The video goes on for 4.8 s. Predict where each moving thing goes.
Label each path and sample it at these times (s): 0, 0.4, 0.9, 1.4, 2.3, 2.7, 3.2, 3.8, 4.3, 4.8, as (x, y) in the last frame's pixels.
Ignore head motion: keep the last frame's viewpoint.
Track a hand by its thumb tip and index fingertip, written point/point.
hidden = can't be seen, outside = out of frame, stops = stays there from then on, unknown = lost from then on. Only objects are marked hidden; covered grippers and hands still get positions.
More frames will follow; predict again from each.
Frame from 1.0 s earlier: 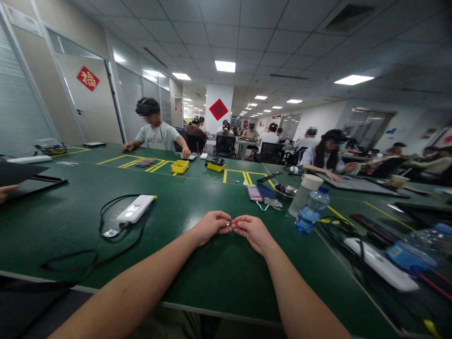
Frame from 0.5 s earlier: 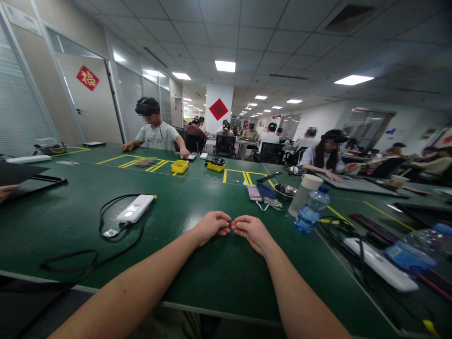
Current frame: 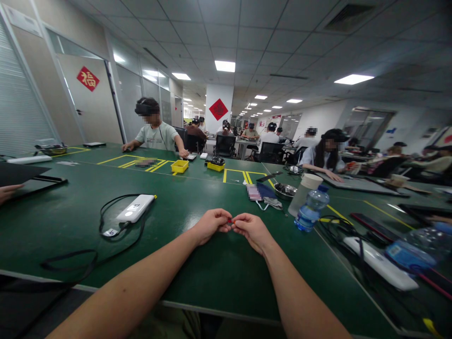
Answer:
left hand: (229, 222)/(231, 218) (229, 222)/(232, 218) (229, 221)/(232, 218) (231, 226)/(232, 220) (229, 222)/(232, 218) (225, 212)/(230, 218) (226, 212)/(230, 219) (229, 224)/(231, 218) (230, 223)/(233, 216) (225, 212)/(230, 218)
right hand: (236, 223)/(235, 220) (245, 211)/(236, 220) (245, 211)/(237, 220) (236, 224)/(236, 221) (245, 211)/(238, 219) (246, 211)/(237, 221) (245, 211)/(236, 221) (236, 223)/(236, 220) (245, 211)/(238, 219) (249, 209)/(238, 220)

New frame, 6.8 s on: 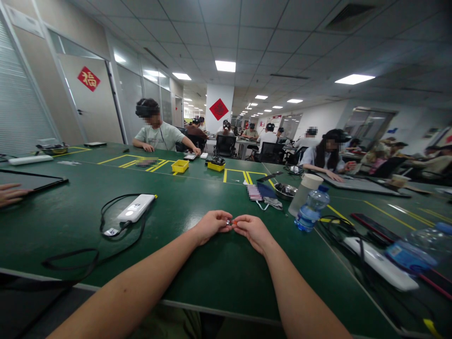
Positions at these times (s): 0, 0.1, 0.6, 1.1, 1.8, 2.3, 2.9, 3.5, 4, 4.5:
left hand: (229, 225)/(232, 218) (229, 226)/(232, 218) (227, 219)/(232, 214) (228, 219)/(231, 214) (230, 225)/(232, 219) (230, 225)/(232, 219) (228, 217)/(232, 217) (226, 212)/(231, 217) (231, 227)/(234, 222) (228, 217)/(233, 217)
right hand: (237, 224)/(236, 221) (236, 225)/(236, 221) (243, 213)/(238, 218) (248, 210)/(239, 217) (245, 212)/(238, 219) (241, 215)/(238, 220) (242, 214)/(238, 220) (245, 211)/(239, 219) (235, 228)/(235, 225) (246, 211)/(239, 219)

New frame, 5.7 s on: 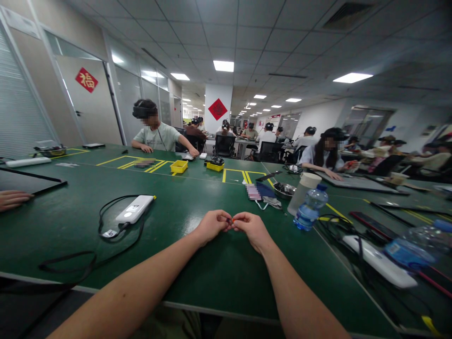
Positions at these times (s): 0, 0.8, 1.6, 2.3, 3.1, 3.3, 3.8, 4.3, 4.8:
left hand: (230, 225)/(233, 220) (226, 218)/(230, 217) (233, 229)/(233, 225) (227, 227)/(233, 221) (227, 226)/(229, 219) (230, 228)/(228, 221) (228, 224)/(230, 218) (225, 214)/(227, 212) (224, 218)/(226, 215)
right hand: (234, 223)/(234, 219) (251, 208)/(236, 220) (233, 226)/(233, 223) (236, 226)/(234, 218) (235, 226)/(233, 216) (233, 227)/(233, 219) (234, 225)/(234, 221) (237, 221)/(236, 220) (240, 220)/(239, 214)

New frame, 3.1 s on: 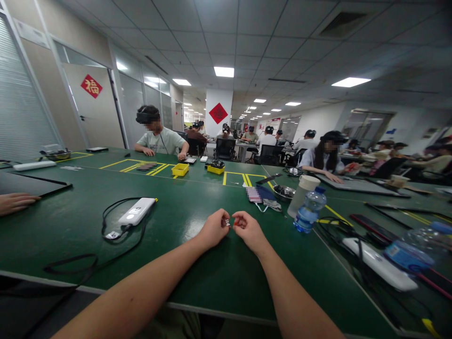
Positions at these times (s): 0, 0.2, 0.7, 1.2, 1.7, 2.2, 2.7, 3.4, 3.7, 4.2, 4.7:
left hand: (227, 228)/(230, 221) (230, 230)/(228, 223) (229, 226)/(230, 221) (226, 216)/(227, 215) (225, 220)/(226, 217) (225, 222)/(228, 219) (225, 222)/(228, 219) (226, 220)/(229, 216) (227, 221)/(229, 217) (230, 225)/(231, 222) (230, 224)/(231, 220)

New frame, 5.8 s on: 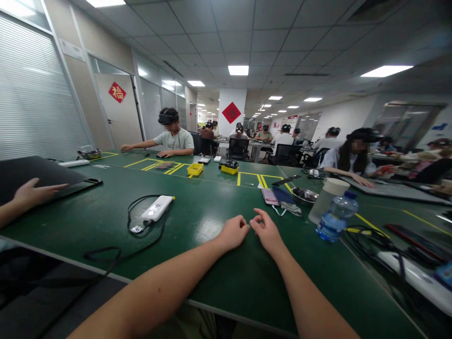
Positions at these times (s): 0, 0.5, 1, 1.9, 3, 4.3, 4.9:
small silver metal part: hidden hidden hidden (260, 236) (256, 244) (254, 226) (252, 225)
left hand: (249, 227)/(247, 230) (217, 213)/(215, 213) (193, 204)/(187, 203) (247, 234)/(258, 222) (250, 242)/(253, 241) (249, 225)/(249, 225) (248, 227)/(248, 223)
right hand: (253, 222)/(255, 211) (256, 224)/(254, 221) (255, 226)/(252, 229) (272, 227)/(267, 223) (255, 239)/(256, 240) (256, 226)/(255, 221) (255, 226)/(254, 222)

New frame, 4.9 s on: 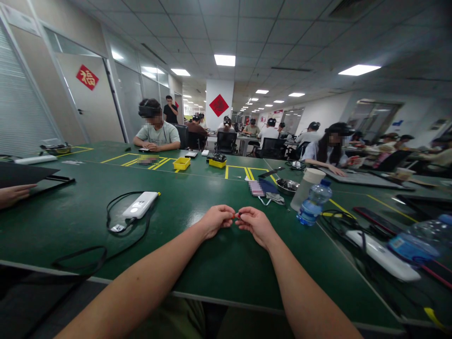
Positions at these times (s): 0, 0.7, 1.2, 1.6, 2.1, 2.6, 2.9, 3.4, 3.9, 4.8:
left hand: (234, 218)/(235, 214) (231, 210)/(234, 215) (227, 204)/(234, 212) (232, 210)/(235, 214) (234, 212)/(236, 215) (231, 208)/(235, 215) (234, 213)/(236, 216) (234, 214)/(235, 215) (229, 206)/(234, 212) (235, 215)/(235, 213)
right hand: (242, 217)/(241, 212) (242, 214)/(239, 214) (244, 215)/(241, 212) (242, 217)/(241, 213) (246, 209)/(240, 214) (247, 209)/(240, 214) (244, 212)/(240, 214) (242, 214)/(240, 214) (247, 209)/(240, 213) (241, 216)/(241, 213)

